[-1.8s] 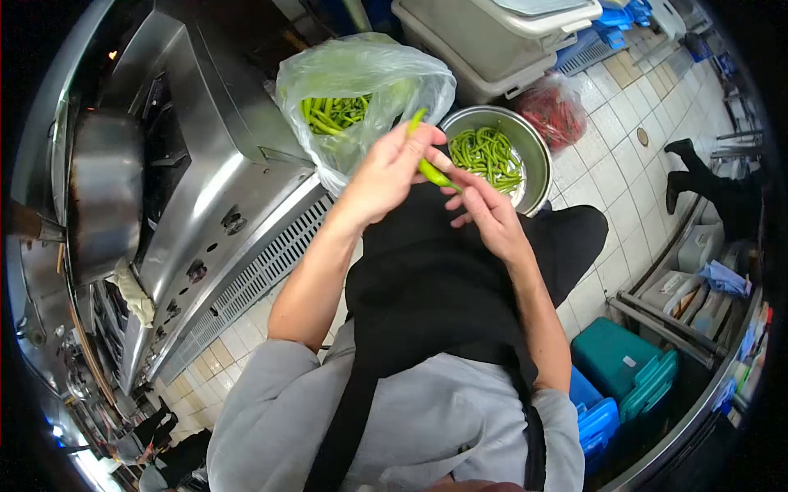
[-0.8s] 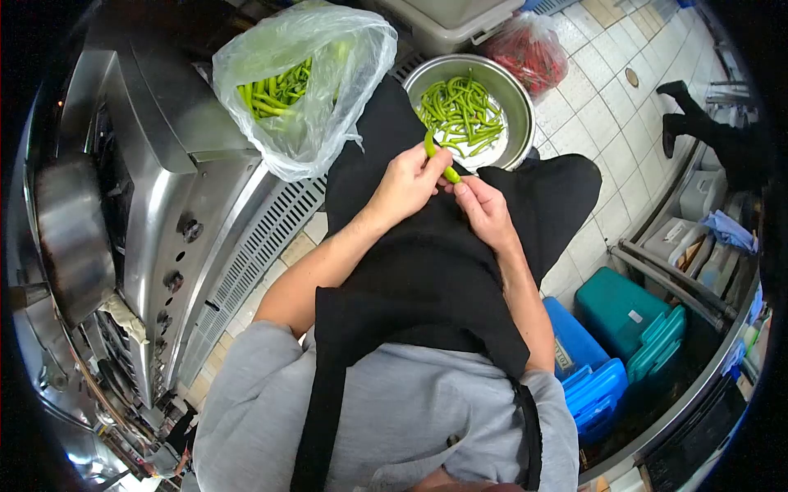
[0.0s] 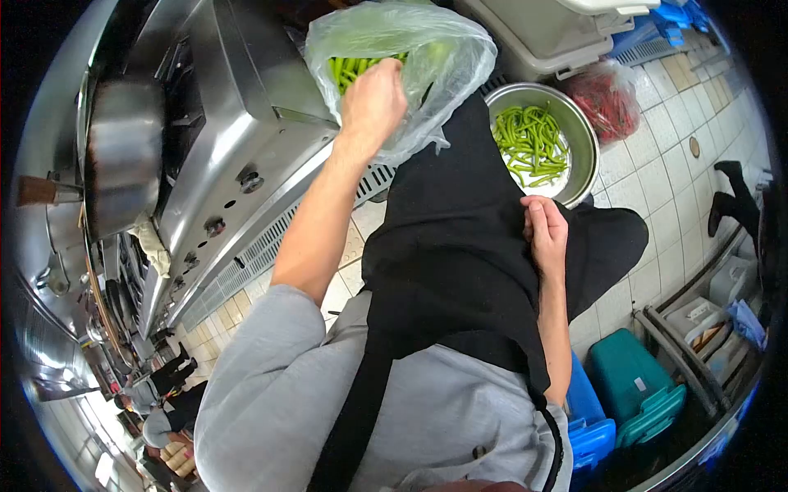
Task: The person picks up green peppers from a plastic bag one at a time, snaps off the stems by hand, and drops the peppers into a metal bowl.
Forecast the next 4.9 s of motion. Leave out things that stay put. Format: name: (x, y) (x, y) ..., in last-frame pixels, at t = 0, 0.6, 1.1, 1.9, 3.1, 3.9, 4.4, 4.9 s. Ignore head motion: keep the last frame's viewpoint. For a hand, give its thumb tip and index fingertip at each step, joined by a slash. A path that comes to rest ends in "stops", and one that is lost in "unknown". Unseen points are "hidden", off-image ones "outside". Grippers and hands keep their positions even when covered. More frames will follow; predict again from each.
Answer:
green pepper: hidden hidden (413, 103) (495, 190) hidden hidden hidden hidden
green pepper: hidden hidden hidden hidden hidden (364, 65) (491, 206) (506, 194)
bunch of pepper stems: hidden hidden hidden hidden (538, 210) (535, 208) (534, 206) (523, 216)
left hand: (396, 74)/(396, 69) (370, 92)/(368, 87) (388, 103)/(390, 96) (490, 205)/(486, 190) (444, 75)/(441, 72) (363, 68)/(355, 57) (461, 192)/(484, 188) (486, 176)/(507, 172)
right hand: (534, 204)/(523, 202) (533, 205)/(523, 205) (534, 203)/(523, 199) (519, 211)/(514, 202) (540, 211)/(526, 210) (533, 204)/(521, 204) (537, 210)/(523, 203) (515, 219)/(507, 213)

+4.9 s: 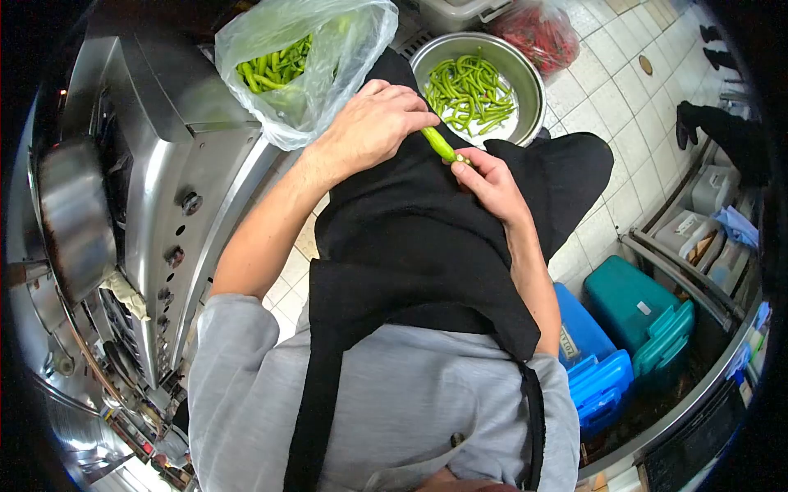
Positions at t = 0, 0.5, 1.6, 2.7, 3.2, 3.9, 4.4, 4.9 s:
green pepper: (437, 141) (454, 151) hidden hidden hidden hidden hidden hidden
green pepper: hidden hidden hidden (376, 116) (393, 111) (415, 102) (410, 98) (396, 108)
left hand: (409, 128)/(430, 118) (444, 153)/(456, 131) (278, 83)/(274, 81) (382, 153)/(383, 111) (370, 140)/(368, 109) (398, 132)/(394, 74) (407, 127)/(392, 80) (390, 145)/(393, 124)
right hand: (455, 165)/(446, 162) (467, 168)/(455, 177) (474, 143)/(460, 152) (445, 138)/(435, 133) (440, 129)/(429, 129) (443, 140)/(433, 141) (432, 154)/(427, 151) (459, 129)/(444, 134)

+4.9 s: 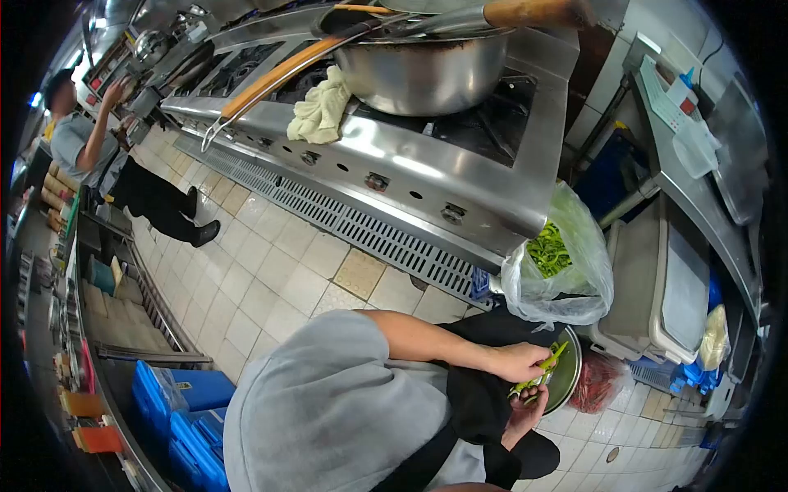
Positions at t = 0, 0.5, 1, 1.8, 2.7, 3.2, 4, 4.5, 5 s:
green pepper: (553, 358) (549, 382) (565, 370) (544, 383) hidden hidden hidden hidden hidden
green pepper: hidden hidden hidden hidden hidden hidden (602, 364) (533, 393) (528, 392)
bunch of pepper stems: hidden hidden hidden hidden hidden hidden (545, 396) (536, 402) (539, 412)
left hand: (541, 371)/(550, 365) (535, 393)/(541, 389) (555, 379)/(572, 372) (550, 384)/(542, 393) (555, 248)/(552, 244) (545, 217)/(548, 205) (592, 371)/(608, 358) (529, 390)/(536, 392) (531, 386)/(529, 384)
right hand: (547, 393)/(540, 385) (549, 393)/(542, 381) (535, 390)/(532, 385) (526, 399)/(528, 393) (537, 395)/(533, 390) (536, 397)/(531, 393) (544, 397)/(540, 392) (547, 399)/(538, 390) (522, 399)/(516, 392)

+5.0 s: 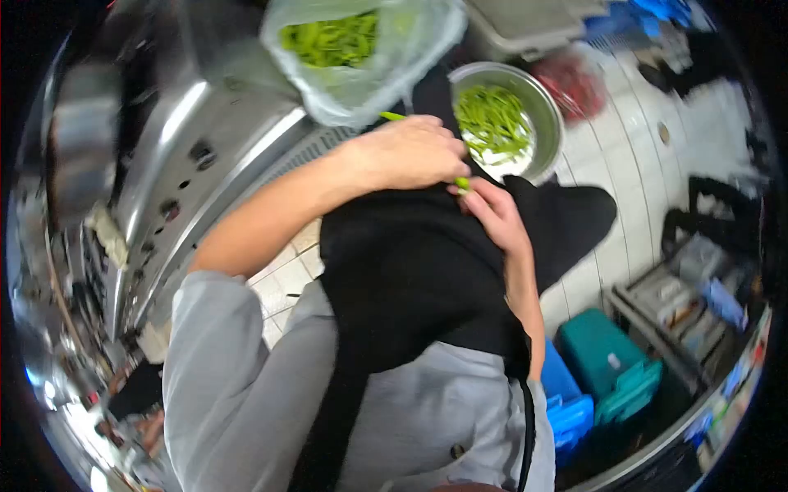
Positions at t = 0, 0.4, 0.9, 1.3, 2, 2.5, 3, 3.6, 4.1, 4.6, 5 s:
green pepper: (459, 182) (503, 179) hidden hidden hidden hidden hidden hidden hidden hidden hidden
green pepper: hidden hidden hidden hidden (382, 31) (472, 186) (485, 184) hidden hidden hidden hidden
bunch of pepper stems: (508, 184) (522, 190) (539, 197) (510, 178) (512, 169) (486, 185) (493, 186) (518, 184) (502, 187) (505, 183) (496, 189)
left hand: (446, 176)/(448, 175) (496, 189)/(512, 181) (473, 58)/(471, 40) (330, 35)/(319, 30) (385, 44)/(375, 32) (456, 178)/(465, 173) (475, 191)/(486, 173) (513, 135)/(515, 114) (330, 36)/(325, 32) (329, 21)/(317, 19) (445, 102)/(454, 88)
right hand: (464, 195)/(453, 193) (510, 189)/(489, 193) (554, 184)/(533, 178) (517, 167)/(498, 165) (510, 169)/(497, 171) (492, 178)/(475, 184) (486, 195)/(472, 198) (517, 187)/(500, 189) (499, 175)/(484, 177) (502, 169)/(488, 171) (499, 176)/(483, 175)

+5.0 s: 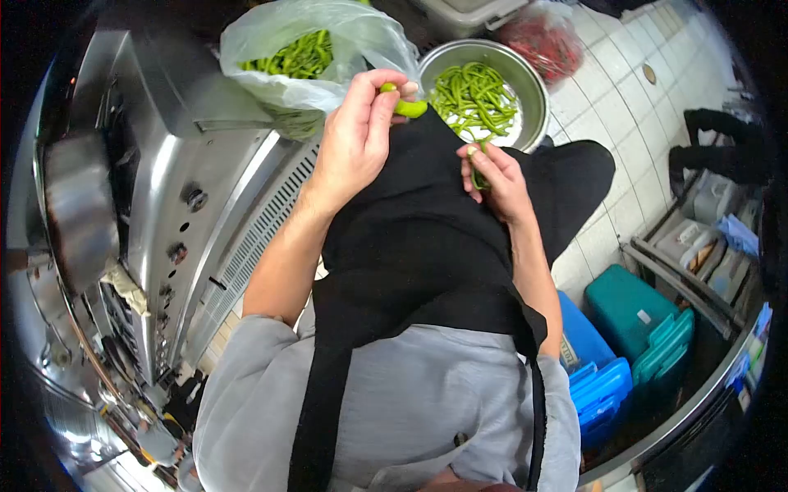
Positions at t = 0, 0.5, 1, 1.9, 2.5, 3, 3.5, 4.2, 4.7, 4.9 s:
green pepper: (405, 106) (463, 140) (466, 120) (472, 91) hidden hidden hidden hidden hidden hidden
bunch of pepper stems: (477, 166) (477, 176) (489, 155) (502, 157) stops
left hand: (392, 94)/(399, 78) (476, 107)/(492, 100) (469, 137)/(464, 118) (486, 96)/(476, 98) (300, 46)/(293, 50) (286, 52)/(284, 57) (293, 29)/(286, 24) (288, 36)/(285, 40) (283, 24)/(281, 17) (265, 63)/(266, 58)
right hand: (475, 153)/(461, 155) (481, 156)/(462, 159) (474, 158)/(466, 154) (486, 160)/(478, 167) (480, 150)/(473, 158) stops

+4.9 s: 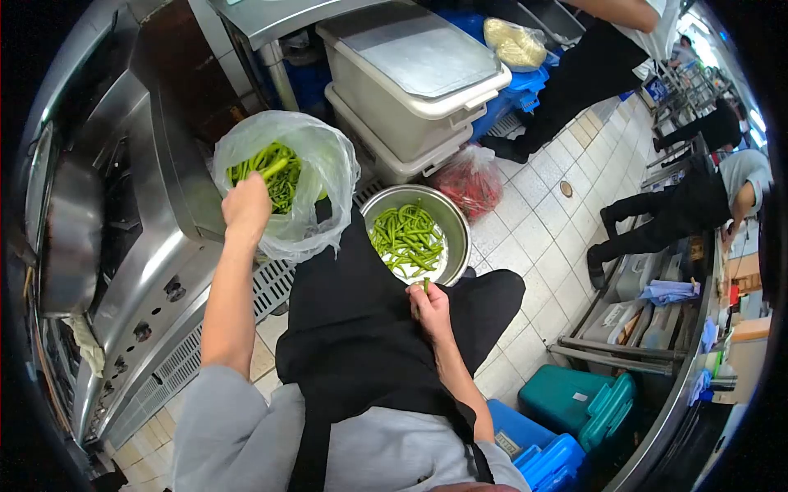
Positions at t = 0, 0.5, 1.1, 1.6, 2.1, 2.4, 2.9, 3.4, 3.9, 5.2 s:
green pepper: (272, 169) (342, 287) (392, 281) (418, 258) hidden hidden hidden hidden hidden hidden
green pepper: hidden (321, 179) (321, 179) (321, 179) (321, 179) (321, 179) (321, 179) (330, 189) (295, 254) hidden
bunch of pepper stems: (426, 287) (419, 288) (414, 300) (441, 306) (366, 243) hidden hidden hidden hidden hidden
left hand: (256, 194)/(256, 189) (314, 280)/(327, 266) (374, 275)/(387, 262) (414, 273)/(411, 256) (379, 297)/(377, 287) (362, 294)/(360, 285) (307, 204)/(299, 198) (317, 184)/(324, 175) (287, 264)/(279, 256) (416, 243)/(418, 225)
right hand: (413, 287)/(408, 293) (411, 285)/(404, 287) (403, 303)/(395, 304) (431, 310)/(422, 308) (355, 251)/(352, 242) (265, 207)/(263, 173) (387, 238)/(379, 230) (414, 276)/(409, 267) (392, 290)/(391, 272) (402, 313)/(394, 312)

